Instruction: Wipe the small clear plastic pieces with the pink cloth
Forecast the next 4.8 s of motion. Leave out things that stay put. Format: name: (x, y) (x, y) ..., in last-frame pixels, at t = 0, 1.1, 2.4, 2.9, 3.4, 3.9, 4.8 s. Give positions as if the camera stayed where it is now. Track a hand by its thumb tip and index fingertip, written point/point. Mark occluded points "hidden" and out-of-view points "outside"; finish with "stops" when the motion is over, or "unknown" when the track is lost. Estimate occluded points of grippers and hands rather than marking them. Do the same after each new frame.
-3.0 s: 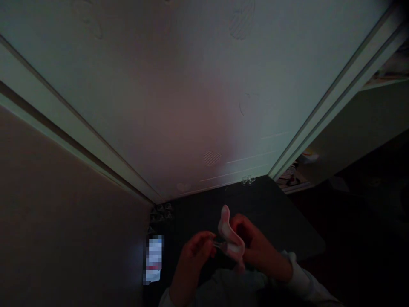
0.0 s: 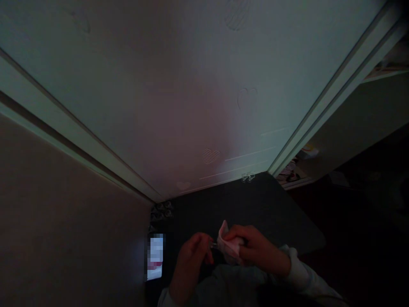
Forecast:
pink and white cloth: (229, 245) (234, 247) (229, 246) (227, 249) (226, 247) (223, 249) (225, 257)
left hand: (208, 234)/(214, 244) (217, 252)/(217, 242) (207, 234)/(211, 253) (211, 238)/(211, 257) (214, 231)/(214, 251) (208, 234)/(209, 253) (211, 241)/(212, 235)
right hand: (239, 253)/(224, 249) (239, 254)/(228, 246) (237, 253)/(224, 248) (228, 253)/(220, 236) (227, 250)/(211, 238) (224, 253)/(211, 241) (231, 250)/(218, 246)

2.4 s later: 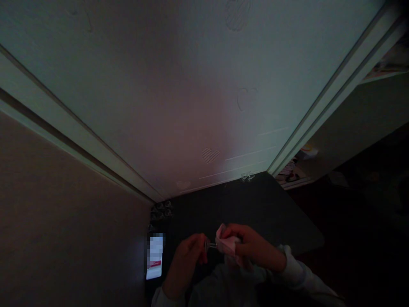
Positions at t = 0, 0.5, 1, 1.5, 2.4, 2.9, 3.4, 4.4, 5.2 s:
pink and white cloth: (228, 244) (225, 247) (225, 245) (222, 247) (224, 255) (228, 257) (226, 256) (232, 266) (230, 263)
left hand: (206, 233)/(210, 251) (210, 236)/(210, 255) (213, 230)/(213, 249) (207, 233)/(208, 252) (210, 240)/(211, 234) (209, 245)/(208, 233) (207, 234)/(213, 239) (213, 257)/(211, 234) (214, 257)/(217, 242)
right hand: (236, 251)/(223, 246) (227, 251)/(219, 235) (226, 248)/(211, 236) (223, 251)/(211, 240) (230, 248)/(217, 244) (221, 240)/(223, 239) (234, 249)/(224, 243) (232, 252)/(224, 245) (234, 254)/(226, 249)

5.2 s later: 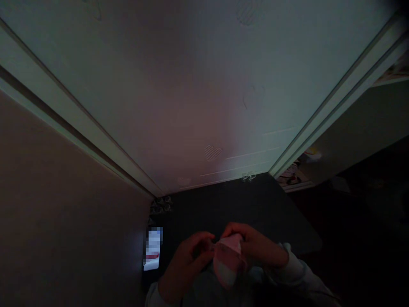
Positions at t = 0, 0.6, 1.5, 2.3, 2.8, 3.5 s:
pink and white cloth: (228, 258) (224, 254) (223, 251) (219, 248) (221, 248) (225, 258)
left hand: (213, 252)/(216, 238) (203, 241)/(204, 227) (208, 253)/(211, 241) (203, 233)/(207, 236) (207, 241)/(207, 234) (209, 247)/(209, 234)
right hand: (232, 250)/(224, 245) (231, 248)/(220, 241) (231, 252)/(219, 246) (228, 248)/(213, 244) (228, 248)/(213, 243) (233, 250)/(221, 242)

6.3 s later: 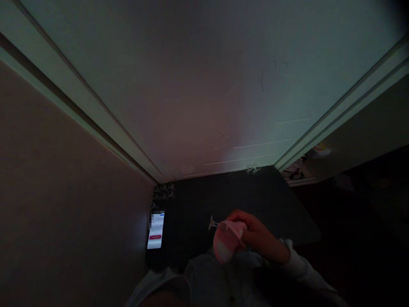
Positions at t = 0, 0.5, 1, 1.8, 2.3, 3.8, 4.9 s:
pink and white cloth: (228, 239) (224, 238) (227, 238) (225, 247) (224, 239) stops
right hand: (235, 236)/(228, 228) (233, 239)/(223, 231) (233, 241)/(220, 233) (234, 241)/(221, 230) (234, 241)/(218, 232) (236, 239)/(221, 228) (235, 238)/(222, 227)

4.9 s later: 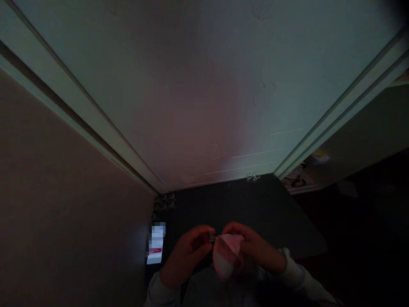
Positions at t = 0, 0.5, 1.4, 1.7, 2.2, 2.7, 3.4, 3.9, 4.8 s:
pink and white cloth: (228, 254) (224, 245) (229, 253) (233, 234) (231, 228) (228, 229) (227, 225) (225, 226) (229, 230)
small clear plastic goblet-shaped piece: (215, 238) (211, 236) (217, 239) (215, 233) (215, 229) (216, 230) (217, 228) (220, 233) (220, 238)
left hand: (213, 245)/(215, 232) (209, 232)/(212, 230) (215, 250)/(212, 239) (213, 244)/(207, 239) (213, 236)/(212, 228) (213, 236)/(213, 229) (215, 235)/(214, 228) (220, 241)/(219, 232) (224, 248)/(222, 236)
right hand: (237, 250)/(224, 238) (230, 248)/(219, 240) (230, 242)/(227, 240) (234, 222)/(228, 221) (230, 234)/(223, 218) (235, 224)/(224, 219) (237, 216)/(227, 217) (227, 234)/(225, 220) (231, 238)/(234, 239)

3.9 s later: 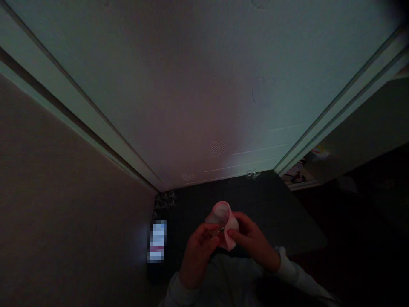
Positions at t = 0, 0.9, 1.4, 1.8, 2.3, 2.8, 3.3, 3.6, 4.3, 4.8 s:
pink and white cloth: (224, 223) (229, 227) (228, 225) (228, 223) (226, 226) (227, 226) (227, 227) (228, 228) (228, 232) (225, 233)
small clear plastic goblet-shaped piece: (219, 230) (219, 235) (219, 234) (220, 232) hidden hidden hidden (220, 233) (215, 243) (211, 239)
left hand: (219, 238)/(218, 229) (224, 245)/(222, 233) (224, 243)/(224, 229) (222, 241)/(224, 230) (218, 239)/(227, 230) (216, 236)/(222, 229) (218, 245)/(227, 234) (210, 252)/(216, 238) (216, 253)/(211, 240) (209, 248)/(208, 235)
right hand: (227, 231)/(225, 217) (230, 235)/(234, 236) (228, 232)/(229, 230) (229, 230)/(225, 224) (229, 225)/(227, 226) (231, 223)/(225, 219) (229, 219)/(224, 221) (229, 229)/(226, 231) (229, 240)/(224, 242) (228, 241)/(223, 247)

